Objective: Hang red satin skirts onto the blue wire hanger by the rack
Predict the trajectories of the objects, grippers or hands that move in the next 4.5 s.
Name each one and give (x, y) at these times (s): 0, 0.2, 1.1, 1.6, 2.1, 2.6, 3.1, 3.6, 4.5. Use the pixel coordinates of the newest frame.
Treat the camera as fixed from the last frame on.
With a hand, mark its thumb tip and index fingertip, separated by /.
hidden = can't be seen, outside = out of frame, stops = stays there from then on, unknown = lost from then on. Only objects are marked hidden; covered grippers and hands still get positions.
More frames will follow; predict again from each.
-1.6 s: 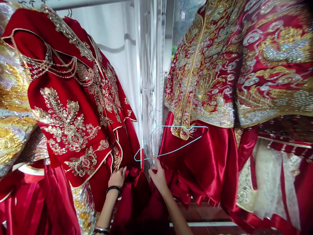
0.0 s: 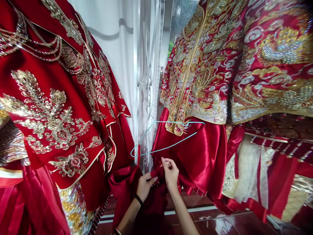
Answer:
dark red satin dress: (149, 199) (149, 201) (149, 201) (150, 203) (150, 202) (152, 203) (151, 205) (153, 204) (159, 205)
left hand: (159, 177)/(158, 178) (159, 176)/(157, 177) (160, 169)/(160, 164) (160, 172)/(161, 167) (157, 177)/(159, 176) (159, 183)/(160, 186) (154, 174)/(154, 181) (158, 162)/(159, 172) (171, 162)/(171, 169)
right hand: (163, 160)/(163, 161) (166, 159)/(166, 161) (156, 183)/(157, 182) (160, 179)/(159, 183) (160, 169)/(162, 172) (164, 166)/(165, 169) (166, 169)/(168, 172) (170, 187)/(166, 183) (163, 170)/(162, 166)

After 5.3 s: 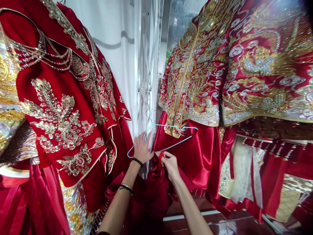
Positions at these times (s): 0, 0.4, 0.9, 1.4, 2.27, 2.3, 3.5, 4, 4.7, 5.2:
light blue wire hanger: (159, 138) (156, 138) (146, 139) stops
dark red satin dress: (149, 199) (148, 195) (148, 192) (152, 197) (152, 197) (152, 197) (152, 197) (154, 197) (154, 196) (149, 199)
left hand: (154, 149)/(150, 132) (146, 151)/(152, 135) (133, 149)/(143, 135) (132, 149)/(143, 136) (137, 152)/(146, 140) (137, 152)/(146, 140) (136, 150)/(144, 140) (137, 152)/(145, 143) stops
right hand: (156, 153)/(157, 153) (159, 150)/(159, 150) (174, 149)/(173, 147) (187, 149)/(186, 148) (174, 142)/(176, 143) (174, 142)/(176, 143) (194, 149)/(193, 142) (193, 140)/(195, 135) (176, 134)/(176, 131) (158, 152)/(157, 132)

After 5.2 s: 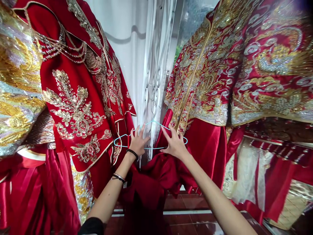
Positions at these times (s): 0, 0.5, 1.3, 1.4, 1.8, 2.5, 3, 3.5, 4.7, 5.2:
dark red satin dress: (153, 189) (152, 189) (147, 193) (148, 193) (147, 199) (145, 198) (146, 200) (147, 198) (147, 193) (148, 190)
left hand: (142, 146)/(149, 140) (144, 146)/(152, 135) (127, 177)/(122, 171) (125, 179)/(120, 169) (122, 182)/(120, 168) (121, 148)/(115, 147) (112, 143)/(104, 142) (126, 136)/(125, 129) (117, 150)/(112, 150) (124, 137)/(123, 136)
right hand: (162, 148)/(163, 127) (159, 145)/(153, 129) (160, 144)/(155, 132) stops

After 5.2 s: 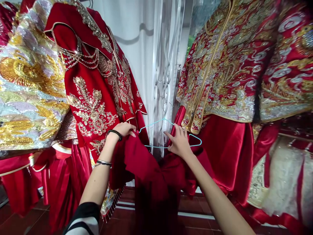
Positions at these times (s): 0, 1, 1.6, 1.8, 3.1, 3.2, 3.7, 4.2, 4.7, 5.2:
dark red satin dress: (159, 186) (161, 178) (159, 179) (159, 179) (159, 179) (159, 180) (159, 182) (162, 179) (163, 178) (164, 177)
left hand: (135, 135)/(134, 134) (148, 126)/(144, 127) (146, 125)/(144, 125) (146, 125)/(145, 125) (146, 131)/(143, 126) (146, 130)/(142, 125) (147, 130)/(144, 128) (145, 130)/(144, 131) (144, 130)/(143, 134) (144, 130)/(143, 134)
right hand: (171, 145)/(165, 132) (167, 145)/(164, 131) (200, 145)/(198, 145) (206, 140)/(205, 138) (175, 131)/(177, 125) (174, 131)/(177, 126) (176, 130)/(179, 126) (179, 132)/(181, 127) stops

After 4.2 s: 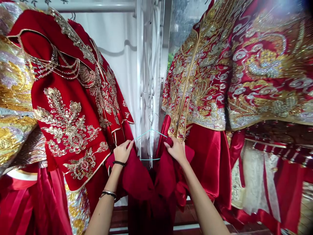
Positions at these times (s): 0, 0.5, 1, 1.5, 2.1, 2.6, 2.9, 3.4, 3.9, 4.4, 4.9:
light blue wire hanger: (151, 146) (151, 147) (151, 147) (150, 145) (152, 141) (151, 140) (152, 139) (153, 139) (152, 137) (152, 140) (151, 141)
dark red satin dress: (152, 198) (152, 196) (153, 195) (152, 194) (152, 194) (151, 192) (152, 191) (151, 192) (151, 189) (151, 192) (150, 197)
left hand: (132, 142)/(131, 143) (131, 143)/(130, 147) (131, 142)/(130, 147) (135, 143)/(132, 139) (143, 152)/(147, 136) (143, 150)/(145, 135) (143, 147)/(144, 132) (142, 144)/(143, 132) (142, 141)/(144, 132) (147, 149)/(145, 134) (136, 178)/(130, 171)
right hand: (166, 142)/(168, 137) (167, 143)/(169, 138) (167, 143)/(169, 139) (163, 144)/(165, 134) (158, 151)/(152, 136) (159, 147)/(159, 132) (159, 145)/(160, 131) (158, 145)/(160, 132) (158, 142)/(160, 132) (157, 149)/(158, 134) (163, 174)/(167, 163)

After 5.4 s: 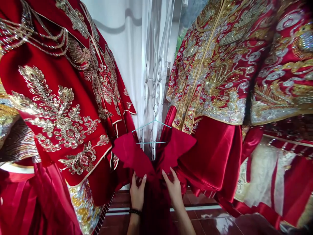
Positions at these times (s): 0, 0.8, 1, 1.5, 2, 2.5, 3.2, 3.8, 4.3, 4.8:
dark red satin dress: (155, 189) (158, 189) (158, 185) (156, 185) (157, 186) (156, 184) stops
right hand: (164, 172)/(168, 167) (172, 168)/(178, 163) (174, 168)/(176, 161) (171, 136)/(176, 126) (176, 136)/(178, 128) (177, 136)/(178, 128) (177, 138)/(178, 129) (177, 138)/(178, 129) (177, 138)/(177, 128) (180, 138)/(180, 130)

